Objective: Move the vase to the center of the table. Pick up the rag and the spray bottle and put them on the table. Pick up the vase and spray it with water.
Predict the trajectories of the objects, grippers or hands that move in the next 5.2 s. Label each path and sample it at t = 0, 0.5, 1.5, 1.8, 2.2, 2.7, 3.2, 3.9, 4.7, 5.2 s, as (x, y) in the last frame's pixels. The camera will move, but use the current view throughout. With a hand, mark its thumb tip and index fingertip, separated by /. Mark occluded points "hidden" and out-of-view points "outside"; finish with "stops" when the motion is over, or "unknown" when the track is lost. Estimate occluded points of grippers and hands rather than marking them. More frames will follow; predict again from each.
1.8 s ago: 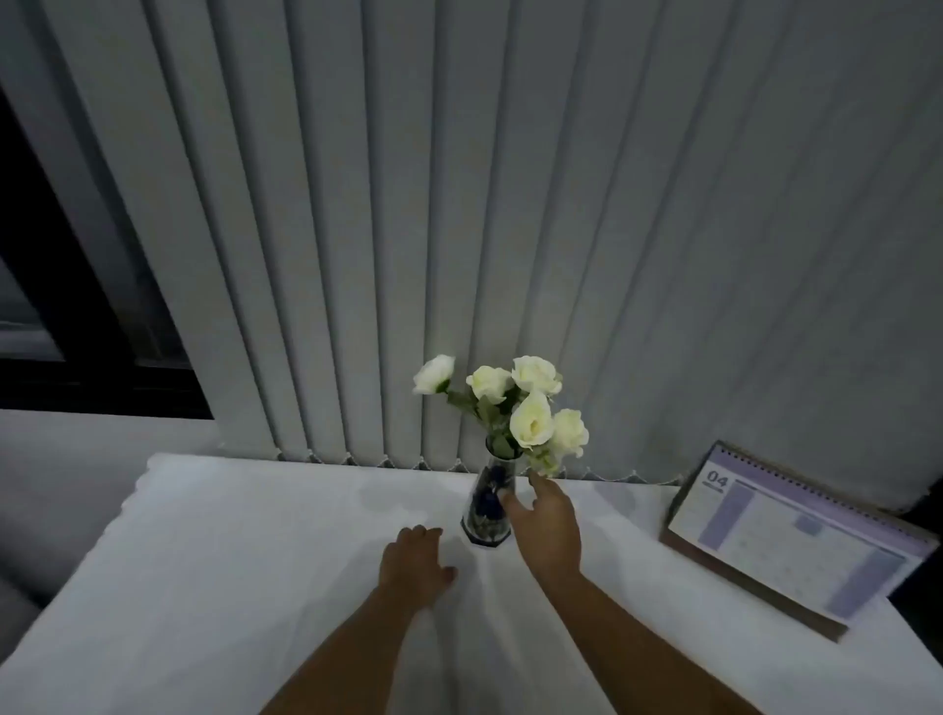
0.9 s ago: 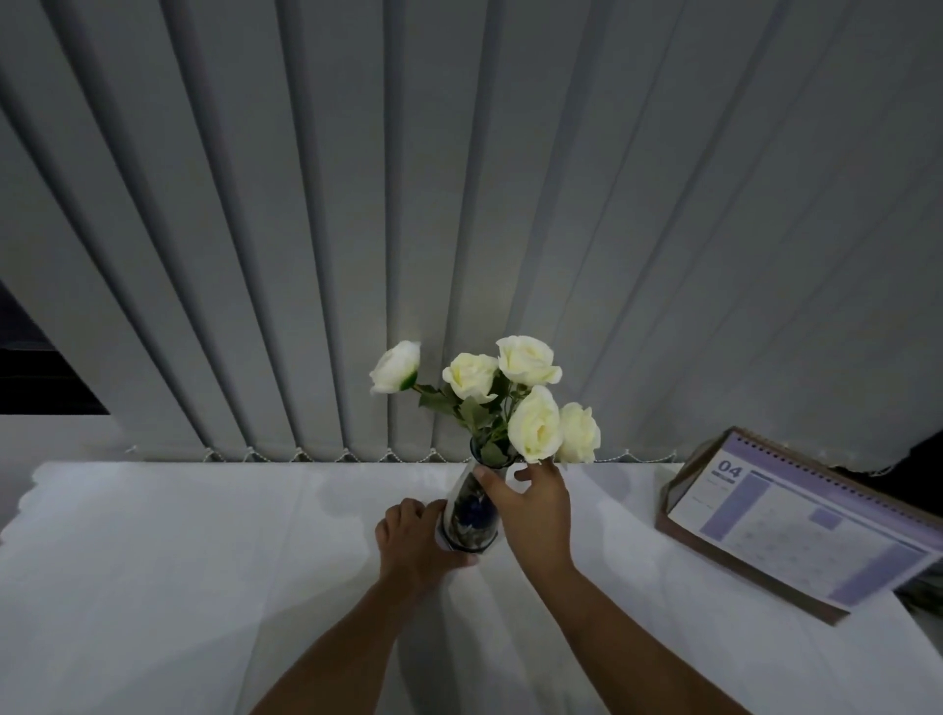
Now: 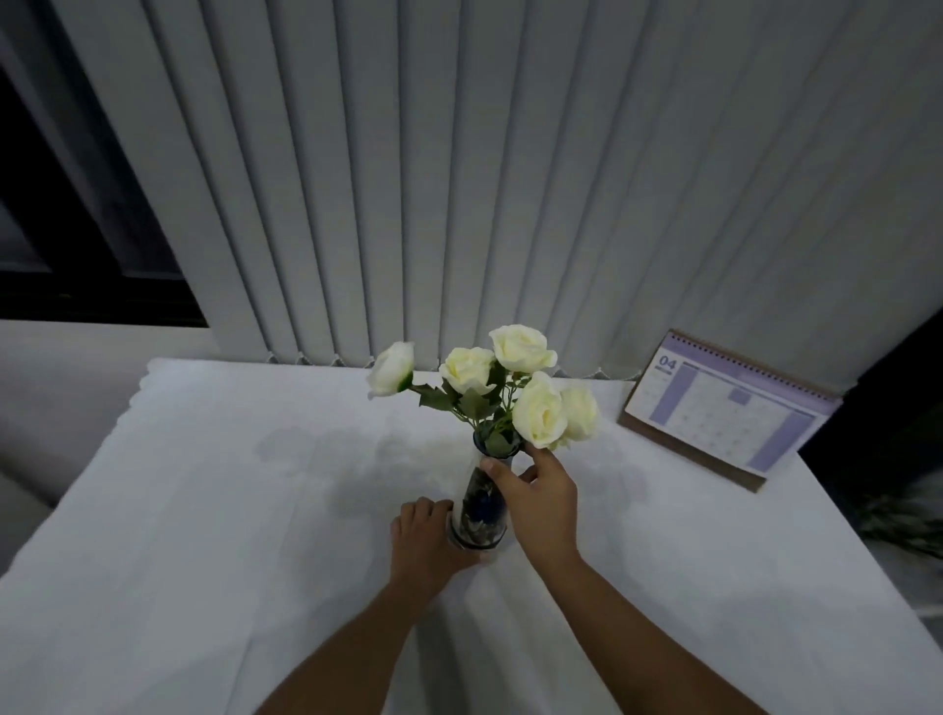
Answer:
blue and white vase with white roses: (485, 498) (477, 560) (475, 548) stops
small white hexagonal coaster: (477, 547) (470, 602) (469, 585) stops
dark rag: hidden hidden outside outside outside outside outside outside (339, 714) (339, 714)
left hand: (487, 554)/(452, 511) (477, 609)/(444, 561) outside/(607, 687) outside outside outside outside (415, 686)/(404, 653) (464, 563)/(430, 514) (517, 522)/(471, 501)
right hand: (487, 458)/(504, 452) (478, 540)/(510, 551) outside outside outside outside outside (662, 708)/(660, 669) (527, 697)/(521, 680) (556, 694)/(551, 680)

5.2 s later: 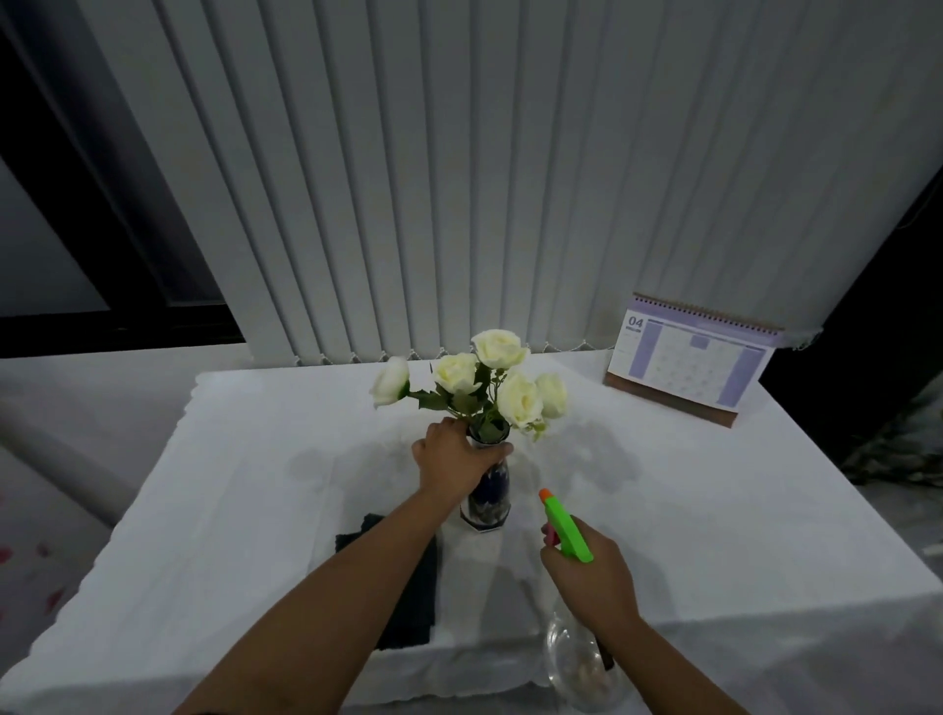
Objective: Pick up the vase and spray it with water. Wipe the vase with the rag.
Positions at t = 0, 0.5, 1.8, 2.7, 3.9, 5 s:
blue and white vase with white roses: (489, 481) (460, 430) (399, 376) (416, 402) (350, 416) (375, 379)
dark rag: (401, 590) (401, 590) (401, 590) (401, 590) (387, 538) (362, 433)
clear spray bottle with green trigger head: (584, 619) (549, 576) (487, 494) (567, 469) stops
left hand: (509, 441)/(473, 435) (481, 369)/(455, 355) (404, 308)/(391, 295) (416, 333)/(401, 331) (346, 356)/(325, 347) (377, 306)/(362, 300)
right hand: (548, 554)/(542, 543) (513, 504)/(515, 502) (454, 420)/(456, 429) (550, 417)/(562, 428) (376, 567)/(371, 525) (387, 413)/(402, 374)

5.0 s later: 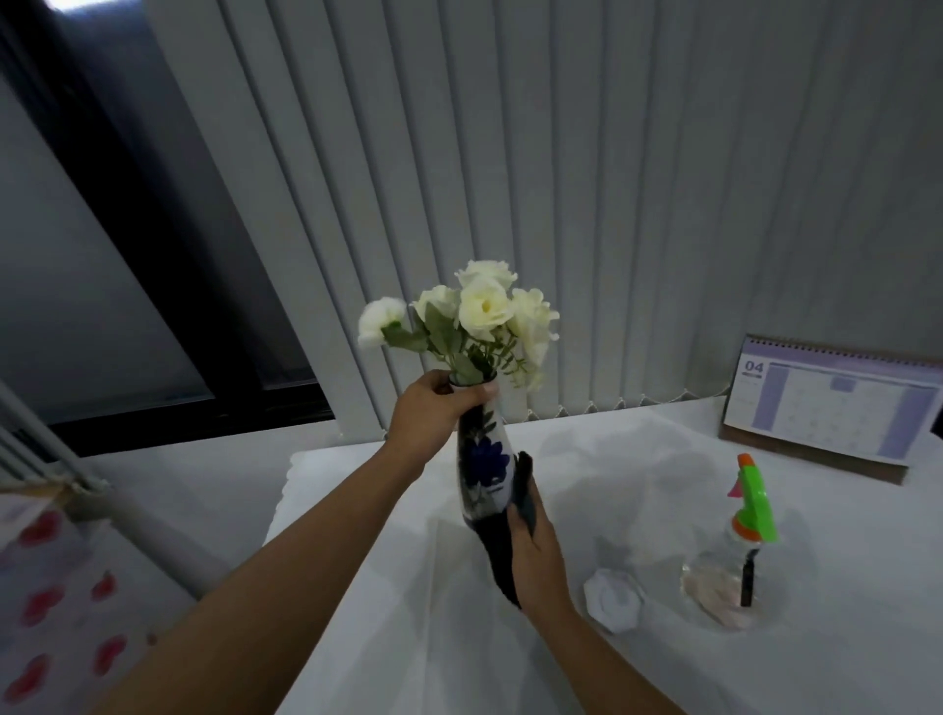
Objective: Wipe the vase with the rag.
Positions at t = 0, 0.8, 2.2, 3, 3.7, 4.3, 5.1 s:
blue and white vase with white roses: (483, 457) (469, 483) (482, 406) (525, 376) (502, 364) (543, 359) (531, 354)
dark rag: (504, 538) (480, 457) (506, 447) (562, 457) (534, 417) (570, 462) (547, 488)
left hand: (492, 385)/(470, 377) (483, 405)/(469, 400) (481, 351)/(459, 343) (524, 298)/(504, 290) (509, 305)/(473, 303) (523, 272)/(499, 270) (533, 303)/(535, 295)
right hand: (506, 498)/(518, 454) (478, 474)/(466, 434) (490, 473)/(481, 454) (585, 442)/(585, 412) (491, 458)/(480, 419) (591, 443)/(598, 428) (565, 449)/(563, 429)

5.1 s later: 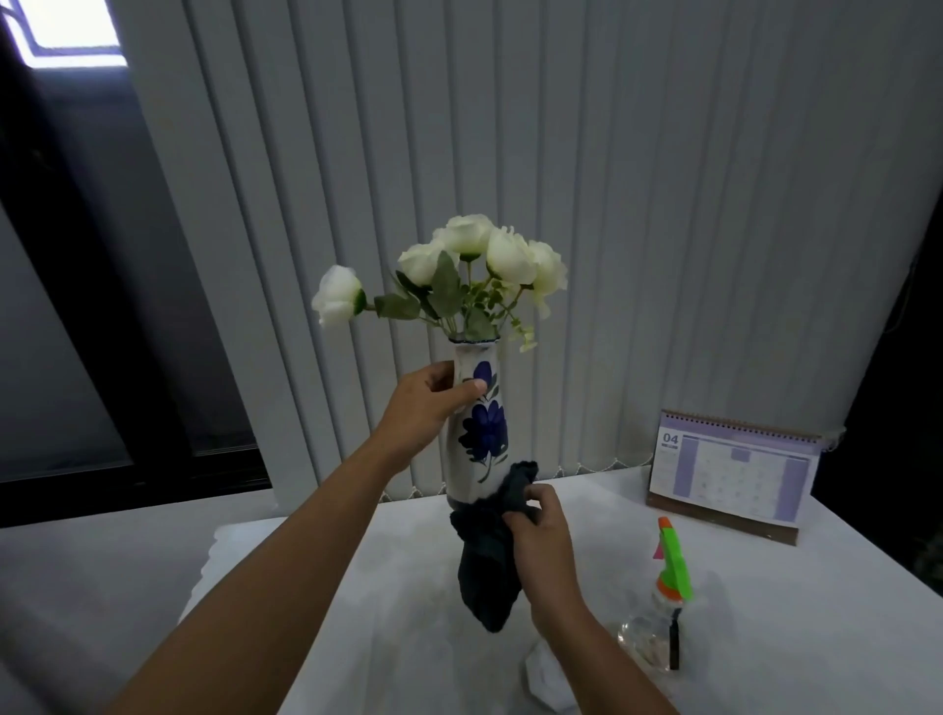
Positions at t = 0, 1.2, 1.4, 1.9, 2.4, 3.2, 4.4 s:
dark rag: (492, 548) (507, 364) (509, 385) (508, 505) (501, 534) (514, 537) (511, 355)
left hand: (482, 380)/(483, 373) (483, 378)/(492, 372) (485, 381)/(493, 373) (477, 384)/(485, 377) (487, 373)/(491, 354) (499, 438)/(482, 389) (503, 447)/(472, 393)
right hand: (508, 515)/(507, 495) (523, 382)/(504, 348) (530, 385)/(513, 345) (525, 498)/(512, 451) (519, 515)/(523, 453) (534, 505)/(515, 455) (508, 398)/(502, 377)

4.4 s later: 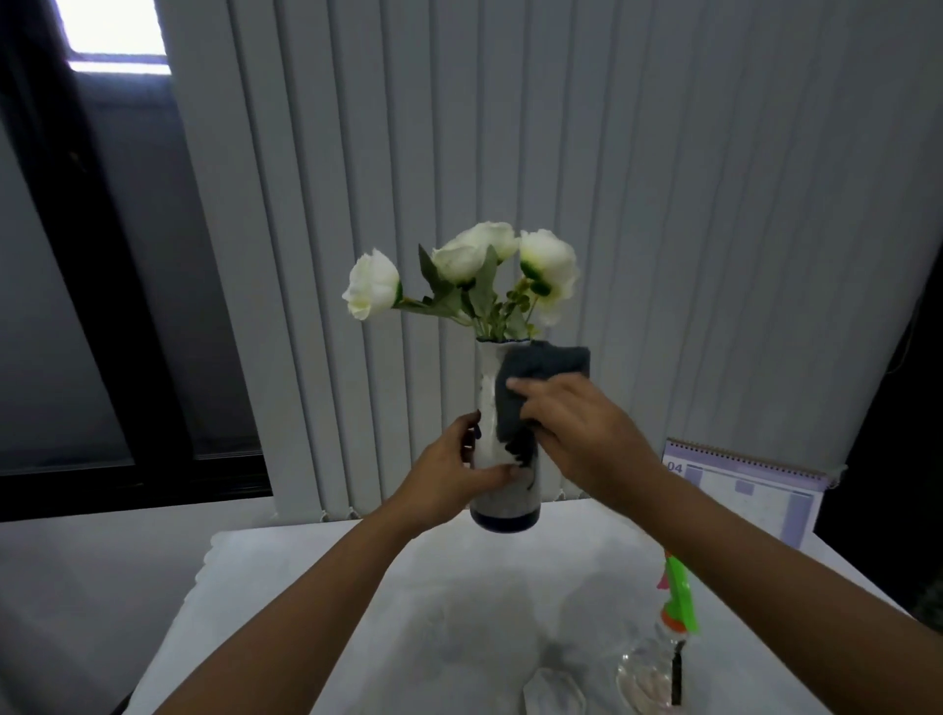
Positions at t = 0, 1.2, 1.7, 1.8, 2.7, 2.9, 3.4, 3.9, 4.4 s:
blue and white vase with white roses: (501, 439) (520, 436) (516, 466) (514, 448) (526, 423) (531, 415) (524, 432) (523, 429) (495, 452)
dark rag: (533, 377) (545, 377) (499, 435) (497, 384) (534, 545) (536, 539) (544, 563) (558, 503) (529, 503)
left hand: (518, 468)/(488, 412) (537, 462)/(512, 405) (533, 473)/(510, 429) (535, 472)/(507, 425) (539, 460)/(517, 402) (548, 428)/(535, 382) (531, 354)/(523, 358) (547, 360)/(527, 360) (516, 387)/(484, 408)
right hand: (528, 420)/(523, 399) (552, 419)/(534, 387) (524, 453)/(498, 435) (526, 415)/(503, 391) (560, 501)/(559, 454) (570, 500)/(566, 451) (569, 512)/(568, 457) (534, 546)/(513, 529) (505, 560)/(484, 550)

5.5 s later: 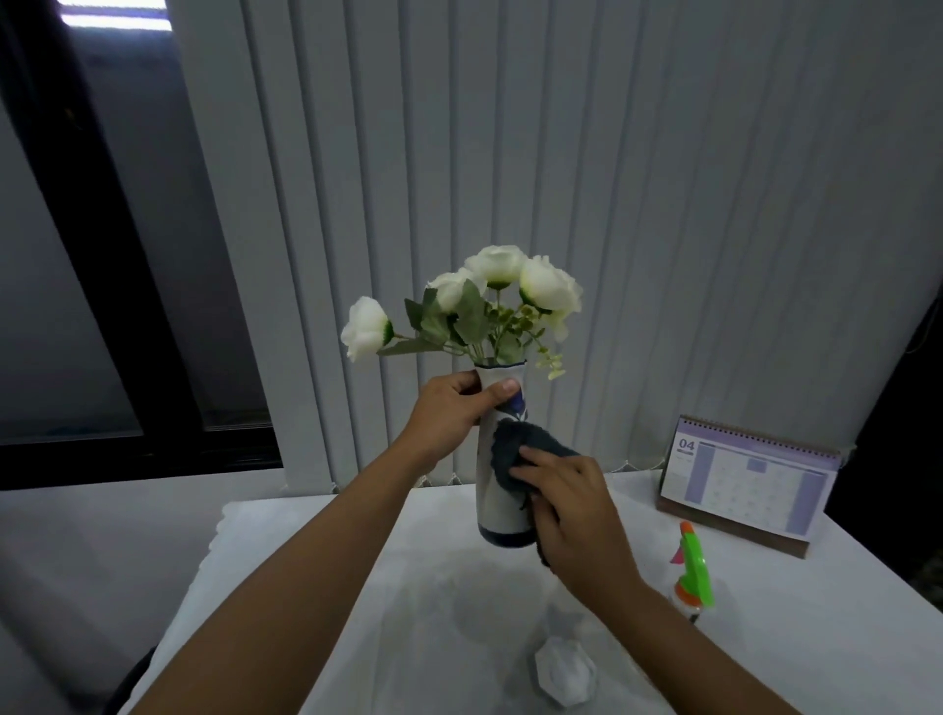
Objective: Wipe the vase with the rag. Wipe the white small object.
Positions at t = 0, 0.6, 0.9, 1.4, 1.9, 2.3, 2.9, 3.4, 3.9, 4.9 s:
blue and white vase with white roses: (498, 454) (486, 438) (501, 457) (524, 478) (528, 484) (514, 458) (513, 463) (470, 553) (457, 591) (456, 591)
dark rag: (528, 456) (493, 535) (540, 497) (547, 427) (550, 408) (569, 569) (523, 546) (540, 662) (567, 688) (639, 712)
left hand: (516, 383)/(510, 391) (494, 367)/(489, 375) (512, 380)/(513, 401) (538, 402)/(542, 417) (536, 400)/(542, 413) (512, 388)/(517, 394) (506, 401)/(512, 399) (484, 505)/(479, 493) (468, 557)/(466, 536) (478, 675)/(486, 704)
right hand: (543, 492)/(520, 471) (496, 534)/(473, 519) (537, 480)/(550, 450) (557, 453)/(550, 413) (562, 434)/(549, 392) (567, 503)/(545, 473) (524, 581)/(510, 535) (546, 676)/(522, 640) (581, 707)/(551, 675) outside/(627, 696)

